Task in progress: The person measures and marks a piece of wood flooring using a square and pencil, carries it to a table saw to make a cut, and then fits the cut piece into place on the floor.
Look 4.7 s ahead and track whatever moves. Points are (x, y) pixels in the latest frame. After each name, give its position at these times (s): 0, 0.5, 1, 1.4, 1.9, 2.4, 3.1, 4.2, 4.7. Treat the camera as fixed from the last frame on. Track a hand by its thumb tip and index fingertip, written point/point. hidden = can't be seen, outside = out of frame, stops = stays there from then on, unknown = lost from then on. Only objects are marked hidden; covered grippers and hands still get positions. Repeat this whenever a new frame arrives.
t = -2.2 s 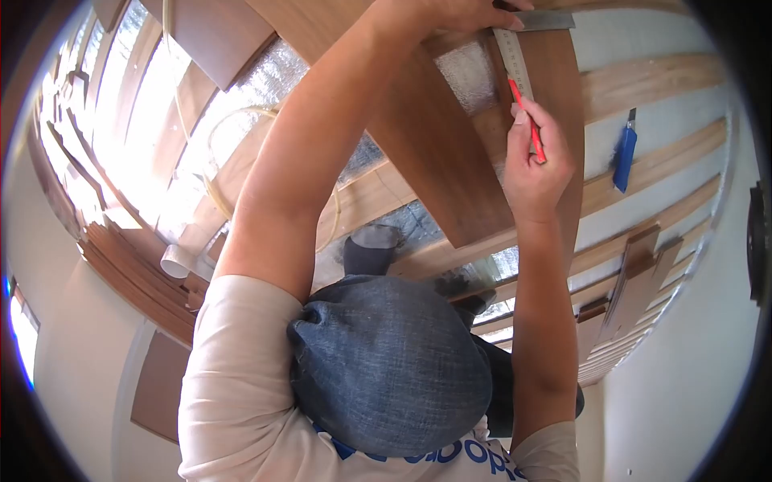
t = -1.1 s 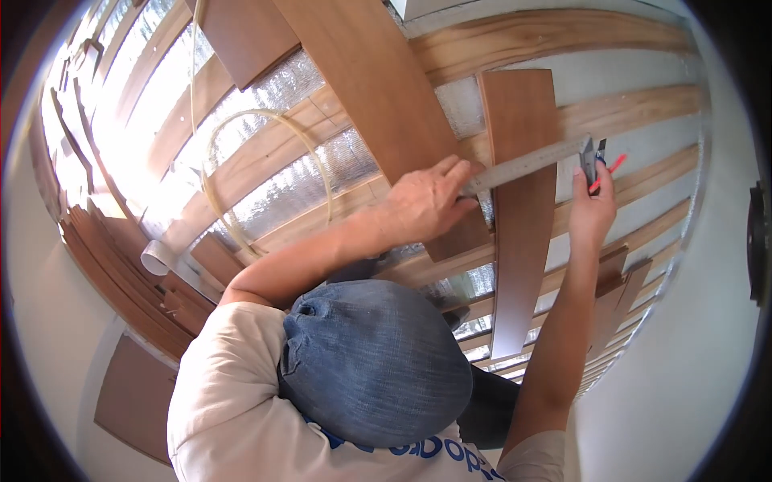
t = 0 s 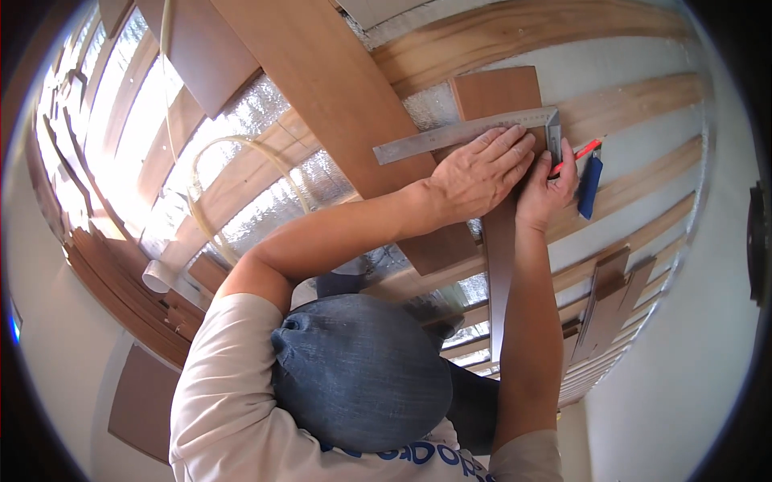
red pencil: (577, 157) (576, 153) (575, 153) (577, 151) (579, 154) (535, 123) (528, 118) (578, 179) (578, 179)
metal try square: (489, 128) (483, 120) (482, 118) (482, 117) (483, 118) (478, 118) (475, 119) (501, 121) (549, 49)
left hand: (508, 182)/(530, 153) (528, 174)/(551, 147) (528, 172)/(547, 145) (529, 172)/(547, 145) (528, 172)/(545, 146) (525, 181)/(531, 157) (522, 184)/(527, 158) (439, 150)/(455, 117) (495, 51)/(511, 29)
right hand: (546, 154)/(562, 140) (543, 158)/(560, 139) (541, 159)/(560, 140) (542, 156)/(561, 139) (543, 156)/(564, 140) (542, 120)/(532, 111) (528, 111)/(524, 109) (520, 227)/(550, 209) (502, 246)/(547, 226)

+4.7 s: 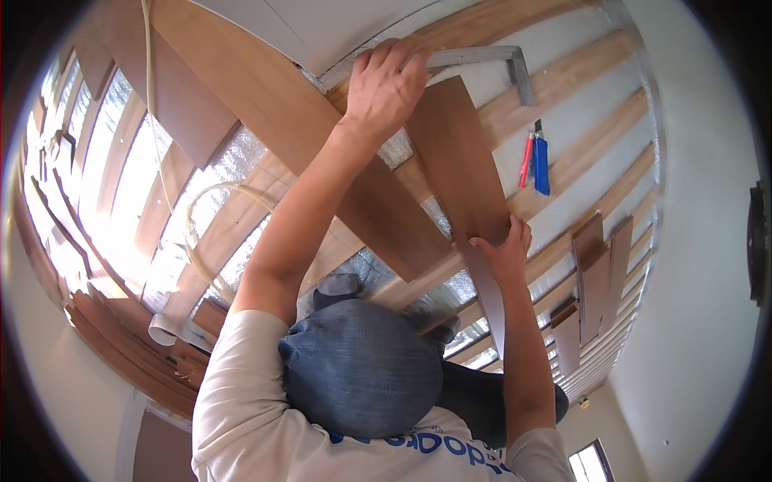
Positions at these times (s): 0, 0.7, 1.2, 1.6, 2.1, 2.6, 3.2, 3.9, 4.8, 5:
short brown flooring plank: (476, 205) (461, 214) (457, 204) (487, 409) hidden hidden hidden hidden hidden hidden
left hand: (423, 71)/(431, 48) (357, 191)/(376, 174) (374, 183)/(377, 167) (275, 443)/(274, 426) outside outside (151, 473)/(147, 458) unknown
right hand: (475, 240)/(513, 212) (473, 263)/(500, 247) (477, 257)/(491, 251) (515, 443)/(528, 423) unknown

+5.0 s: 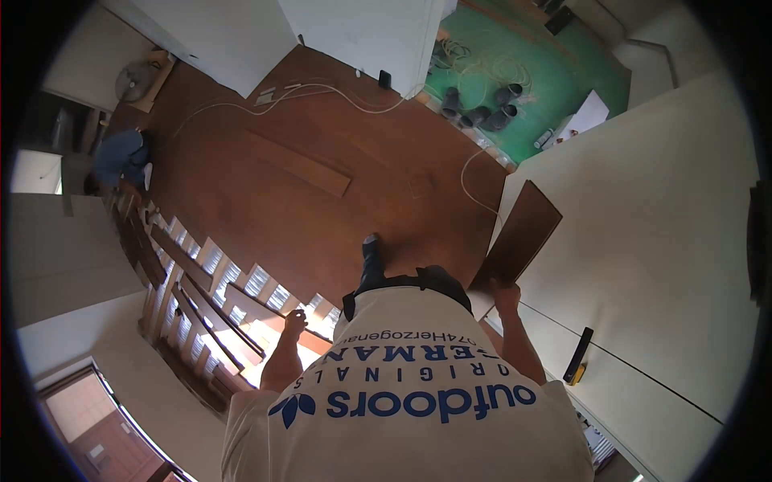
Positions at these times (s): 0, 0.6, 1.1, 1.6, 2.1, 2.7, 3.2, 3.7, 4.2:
short brown flooring plank: (516, 245) (530, 189) (560, 147) (576, 118) (572, 104) (560, 85) (554, 64) (540, 39) (522, 23)
left hand: (305, 313)/(308, 311) (379, 89)/(381, 87) outside outside outside outside outside outside outside
right hand: (491, 279)/(497, 281) (510, 210)/(514, 217) (534, 150)/(540, 161) (557, 119)/(561, 128) (557, 108)/(561, 115) (550, 93)/(554, 96) (546, 72)/(549, 76) (535, 49)/(540, 56) (521, 38)/(529, 44)

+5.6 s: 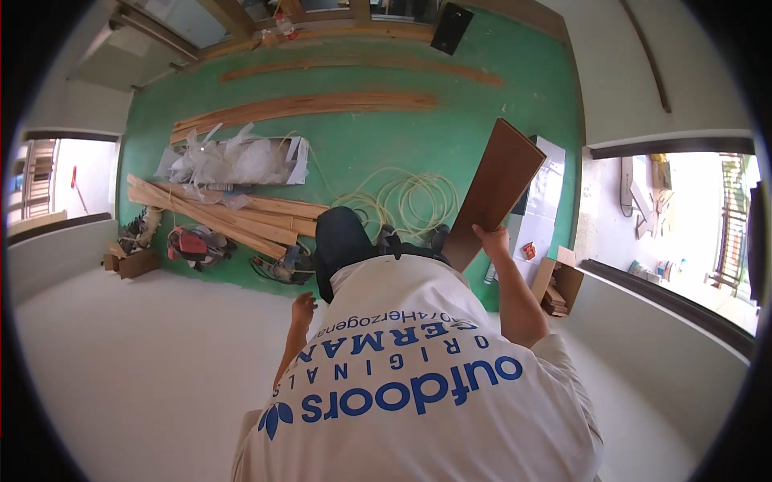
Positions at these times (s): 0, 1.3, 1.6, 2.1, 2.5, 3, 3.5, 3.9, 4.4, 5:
short brown flooring plank: (492, 193) (581, 221) (625, 222) (685, 253) (714, 250) (713, 206) (698, 156) (689, 133) (676, 127) (667, 135)
left hand: (312, 297)/(313, 291) (503, 66)/(500, 70) (558, 64)/(555, 65) (659, 166)/(656, 169) (692, 216)/(686, 218) (706, 184)/(705, 188) (700, 136)/(697, 134) (693, 117)/(690, 116) (677, 112)/(675, 112) (669, 115)/(669, 114)
right hand: (474, 224)/(482, 224) (561, 205)/(558, 213) (619, 206)/(616, 214) (683, 240)/(682, 248) (711, 235)/(710, 239) (715, 203)/(714, 206) (687, 189)/(684, 190) (685, 178)/(683, 182) (691, 178)/(689, 182) (674, 173)/(672, 177)

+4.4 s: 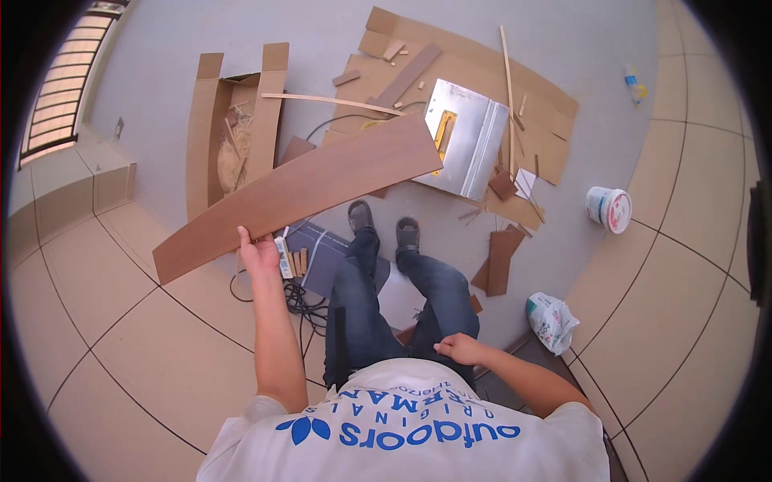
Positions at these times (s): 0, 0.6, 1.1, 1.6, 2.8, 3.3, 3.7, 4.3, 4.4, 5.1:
short brown flooring plank: (296, 190) (339, 127) (351, 150) (407, 175) (450, 75) (444, 76) (449, 73) (445, 99) stops
left hand: (239, 228)/(243, 219) (268, 153)/(270, 144) (291, 149)/(293, 137) (393, 207)/(395, 191) (452, 93)/(434, 78) (445, 92)/(424, 77) (446, 91)/(425, 76) (445, 100)/(441, 79) (445, 100)/(440, 79) (444, 95)/(434, 78)
right hand: (437, 338)/(441, 348) (452, 123)/(461, 130) (467, 190)/(464, 178) (415, 217)/(414, 203) (505, 128)/(513, 125) (476, 90)/(479, 97) (490, 90)/(501, 85) (488, 135)/(506, 134) stops

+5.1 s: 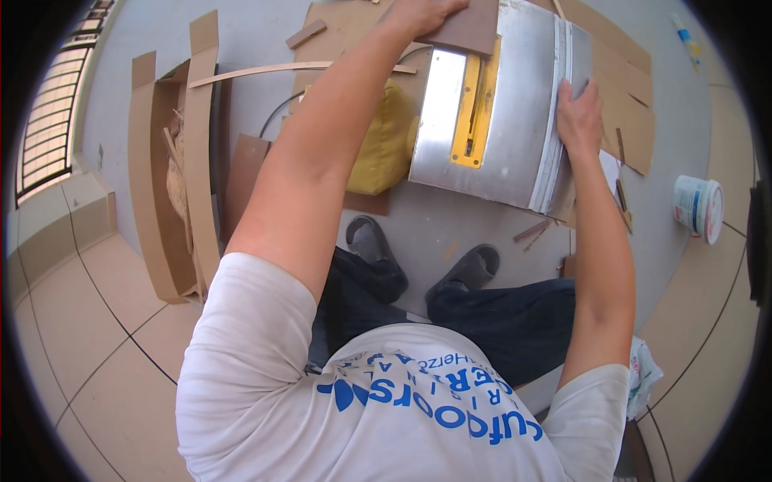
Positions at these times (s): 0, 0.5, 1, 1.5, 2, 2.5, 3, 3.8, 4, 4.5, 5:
short brown flooring plank: (473, 17) (472, 22) (471, 25) (471, 29) (470, 35) (468, 38) stops
left hand: (465, 3)/outside (466, 5)/outside (464, 6)/outside (467, 8)/outside (466, 10)/outside (465, 13)/outside (465, 17)/outside (467, 23)/outside (461, 25)/outside (461, 29)/(412, 2) (460, 31)/(408, 3)

